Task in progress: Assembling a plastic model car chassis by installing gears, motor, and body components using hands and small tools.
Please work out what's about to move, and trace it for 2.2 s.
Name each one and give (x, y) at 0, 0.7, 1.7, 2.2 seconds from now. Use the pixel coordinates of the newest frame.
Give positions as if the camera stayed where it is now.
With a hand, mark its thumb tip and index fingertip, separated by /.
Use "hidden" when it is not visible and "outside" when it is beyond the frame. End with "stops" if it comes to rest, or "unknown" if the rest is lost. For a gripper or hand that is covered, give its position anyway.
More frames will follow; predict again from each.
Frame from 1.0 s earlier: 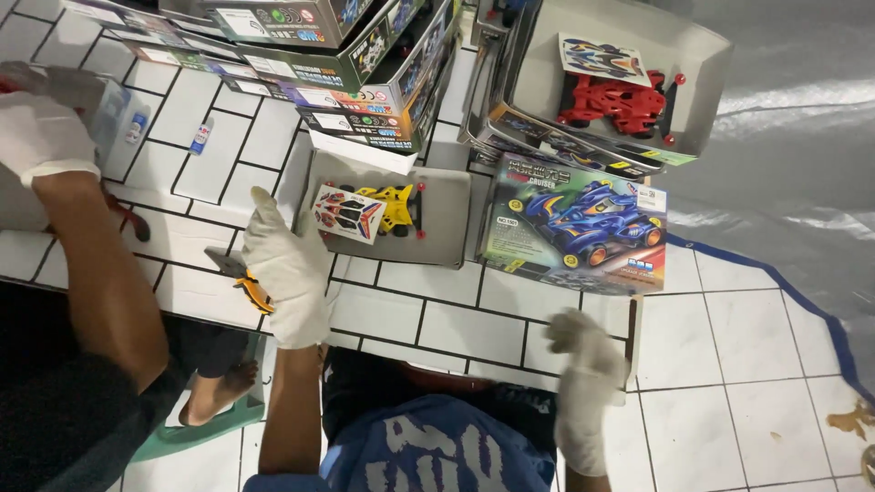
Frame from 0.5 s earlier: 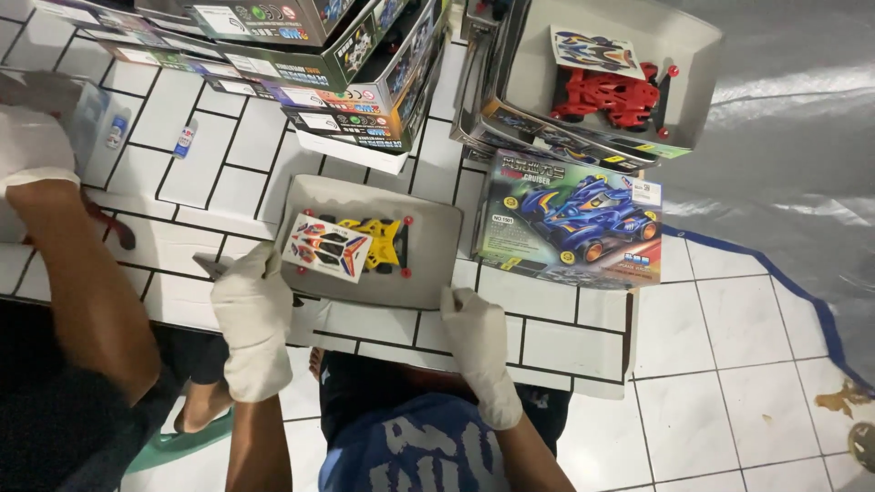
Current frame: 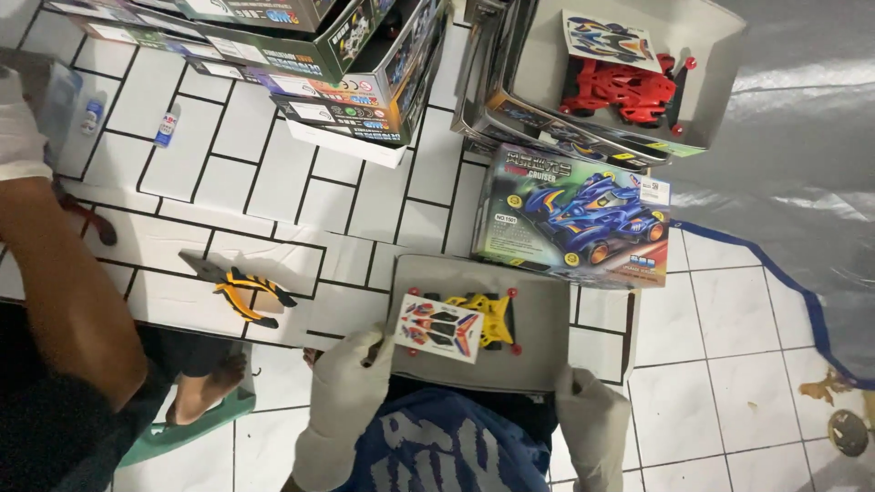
yellow model car: (483, 318) (517, 310) (510, 323) (519, 321)
white sticker sheet with red and black decals: (439, 328) (478, 321) (458, 333) (469, 318)
left hand: (387, 339)/(383, 350) (463, 348)/(457, 303) (472, 359)/(453, 300) (468, 334)/(463, 278)
right hand: (571, 370)/(569, 412) (523, 338)/(539, 305) (530, 343)/(540, 336) (529, 351)/(540, 349)

